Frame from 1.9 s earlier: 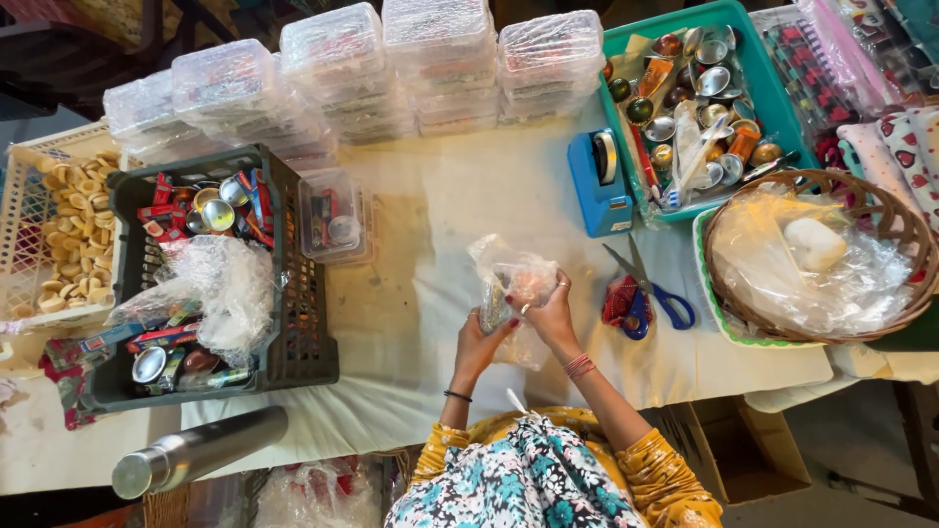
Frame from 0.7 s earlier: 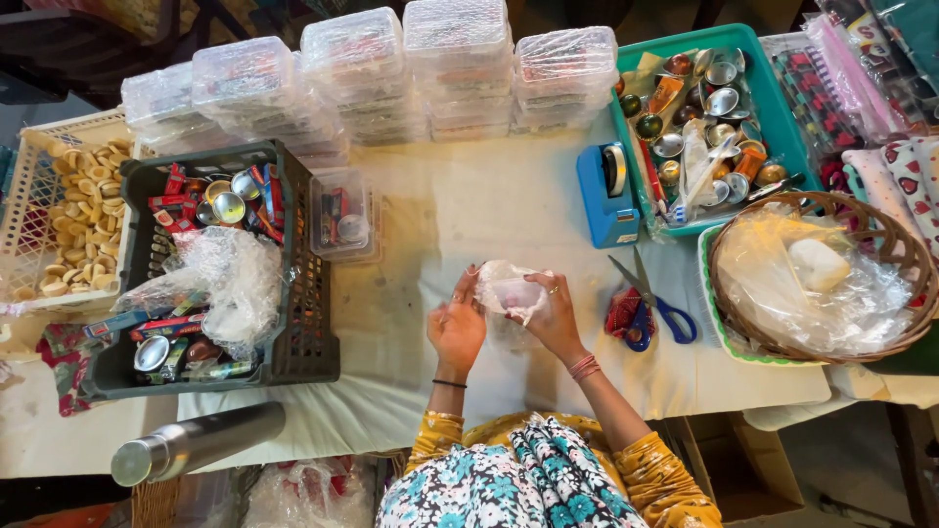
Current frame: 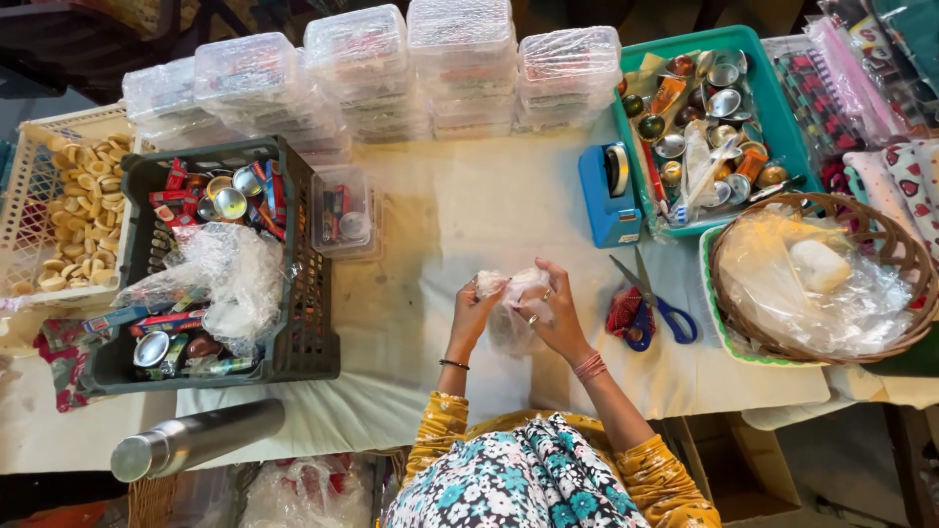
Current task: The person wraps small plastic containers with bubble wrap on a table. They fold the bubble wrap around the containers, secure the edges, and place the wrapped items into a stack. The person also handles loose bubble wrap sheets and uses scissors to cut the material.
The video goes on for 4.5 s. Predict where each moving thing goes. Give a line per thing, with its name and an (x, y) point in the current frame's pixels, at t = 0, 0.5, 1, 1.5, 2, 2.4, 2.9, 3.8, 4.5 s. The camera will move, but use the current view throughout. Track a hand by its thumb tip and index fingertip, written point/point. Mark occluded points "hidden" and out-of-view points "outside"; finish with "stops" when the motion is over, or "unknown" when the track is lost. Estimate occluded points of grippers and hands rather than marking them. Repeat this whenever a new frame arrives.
small clear container in bubble wrap: (515, 305) (521, 312) (510, 316) (512, 325) (515, 330) (514, 328) (518, 329) (527, 323) (525, 314)
left hand: (502, 288)/(505, 280) (511, 295)/(519, 290) (461, 255)/(489, 245) (500, 289)/(496, 302) (507, 303)/(490, 293) (492, 307)/(488, 283) (501, 296)/(483, 272) (514, 308)/(514, 292) (520, 309)/(518, 290)
right hand: (520, 311)/(523, 301) (513, 306)/(539, 267) (503, 315)/(511, 310) (505, 315)/(512, 310) (506, 317)/(514, 307) (510, 316)/(518, 309) (514, 315)/(518, 312) (563, 280)/(555, 269) (538, 285)/(538, 281)

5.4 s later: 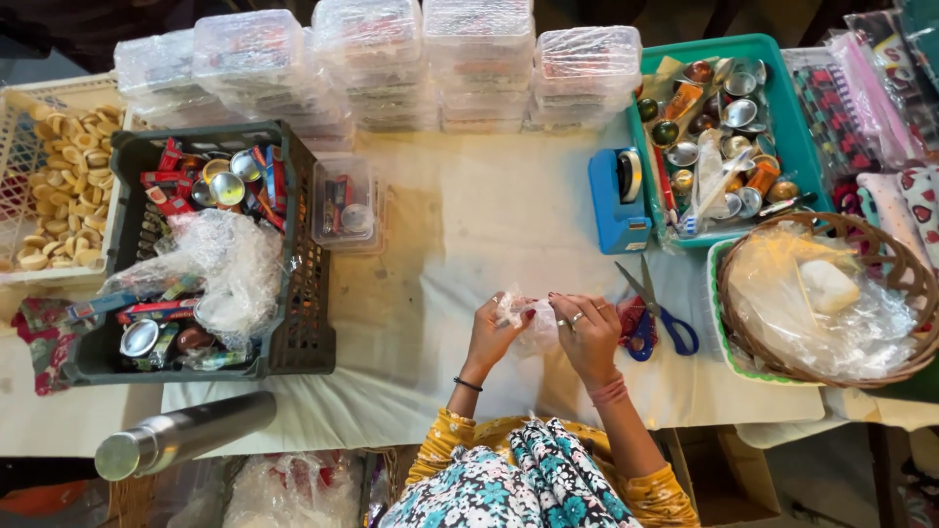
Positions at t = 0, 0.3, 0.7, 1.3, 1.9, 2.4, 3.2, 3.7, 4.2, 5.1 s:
left hand: (531, 314)/(531, 305) (526, 305)/(526, 298) (526, 301)/(530, 292) (525, 299)/(505, 282) (520, 311)/(518, 306) (533, 307)/(531, 291) (528, 312)/(531, 297) (522, 304)/(527, 291) (527, 307)/(530, 297) (508, 312)/(513, 288)
right hand: (557, 304)/(554, 298) (608, 285)/(605, 274) (554, 304)/(553, 299) (545, 314)/(539, 309) (544, 310)/(542, 298) (545, 303)/(542, 297) (543, 303)/(542, 297) (564, 308)/(558, 291) (547, 310)/(537, 295) (528, 297)/(525, 291)

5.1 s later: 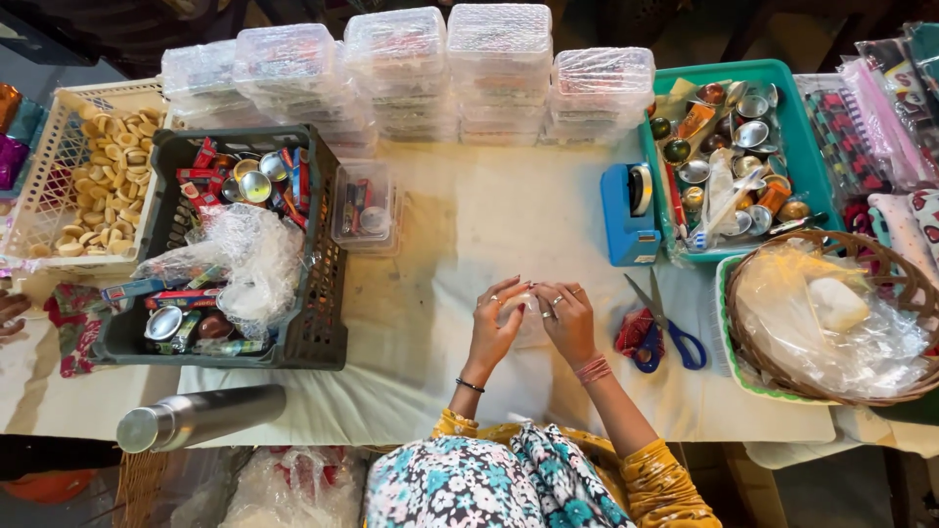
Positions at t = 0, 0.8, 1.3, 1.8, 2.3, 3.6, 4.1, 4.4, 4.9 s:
small clear container in bubble wrap: (528, 318) (528, 315) (522, 309) (522, 290) stops
left hand: (519, 308)/(526, 285) (515, 300)/(523, 289) (518, 316)/(525, 293) (510, 306)/(515, 287) (509, 309)/(512, 289) (511, 310)/(508, 292) (518, 312)/(503, 300) (516, 310)/(514, 286) (519, 310)/(505, 273)
right hand: (540, 294)/(537, 288) (542, 314)/(532, 294) (542, 310)/(533, 297) (653, 228)/(661, 220) (653, 212)/(655, 220) (520, 294)/(519, 291) (523, 296)/(546, 283) (522, 298)/(551, 293) (535, 304)/(547, 291)

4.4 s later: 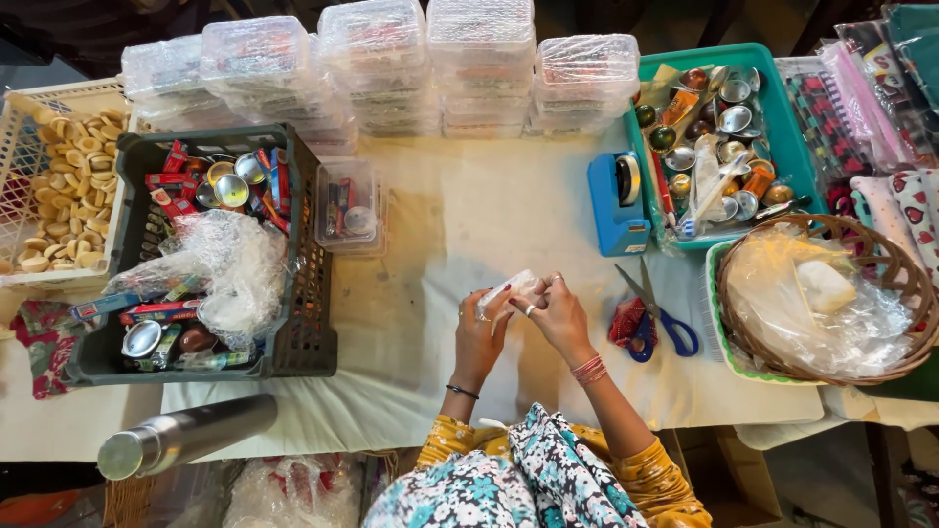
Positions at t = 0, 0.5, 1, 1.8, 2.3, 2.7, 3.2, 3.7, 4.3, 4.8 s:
small clear container in bubble wrap: (509, 298) (509, 294) (514, 304) (506, 317) (514, 301) (516, 287) (612, 74) (601, 49) stops
left hand: (509, 313)/(506, 290) (511, 313)/(496, 277) (511, 334)/(493, 313) (490, 332)/(496, 342) (480, 325)/(512, 345) (481, 331)/(505, 346) (484, 335)/(506, 344) (479, 338)/(497, 347) (501, 274)/(490, 275) (479, 279)/(467, 271)
right hand: (514, 300)/(543, 293) (526, 304)/(538, 291) (546, 310)/(552, 300) (540, 321)/(541, 308) (504, 352)/(502, 298) (529, 317)/(520, 301) (614, 109)/(609, 99) (575, 94)/(569, 76) (439, 399)/(415, 386) (478, 459)/(460, 461)

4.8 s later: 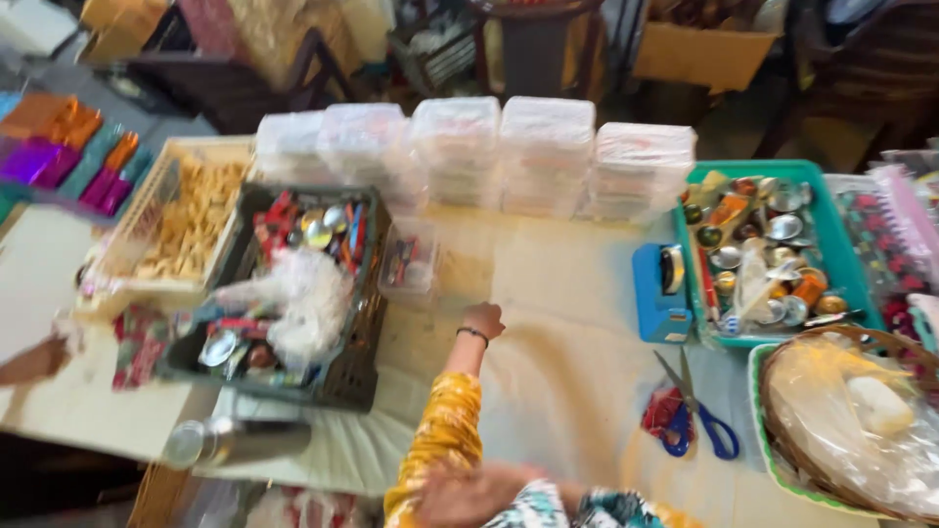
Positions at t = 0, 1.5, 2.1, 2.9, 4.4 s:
crumpled bundle of bubble wrap: (298, 301) (518, 357) (607, 372) (559, 399) (490, 346)
left hand: (506, 330)/(495, 321) (508, 402)/(492, 372) (470, 399)/(467, 409) (530, 371)/(565, 378) (496, 370)/(510, 366)
right hand: (472, 484)/(454, 481) (573, 372)/(564, 372) (677, 372)/(656, 351) (657, 377)/(616, 370) (662, 370)/(617, 361)

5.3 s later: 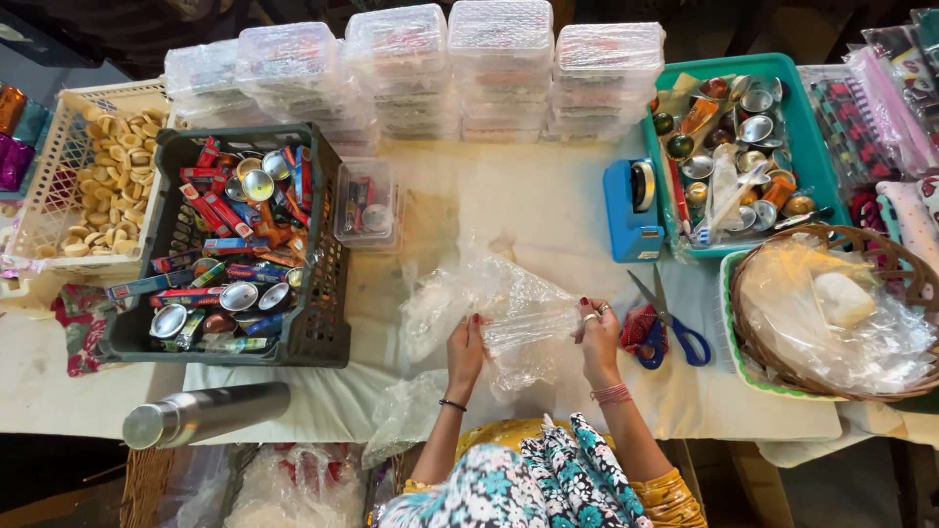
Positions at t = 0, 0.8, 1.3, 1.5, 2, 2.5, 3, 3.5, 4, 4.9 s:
crumpled bundle of bubble wrap: (437, 315) (437, 315) (458, 294) (461, 295) (459, 295) (397, 296) (492, 312) (521, 301) (535, 301) (533, 309)
clear bubble wrap sheet: (525, 320) (529, 327) (563, 295) (557, 300) (576, 314) (556, 308) (440, 293) stops
left hand: (476, 317)/(488, 324) (486, 333)/(493, 320) (446, 323)/(477, 328) (442, 308)/(461, 315) (444, 307)/(448, 297) (425, 302)/(438, 299) (496, 340)/(491, 328) (515, 321)/(515, 324) (462, 307)/(460, 328) (453, 316)/(461, 322)
right hand: (584, 301)/(582, 306) (573, 318)/(567, 314) (622, 303)/(616, 298) (619, 303)/(612, 303) (648, 305)/(650, 307) (612, 310)/(610, 310) (546, 325)/(540, 304) (555, 327)/(553, 303) (632, 293)/(635, 294) (612, 293)/(627, 293)

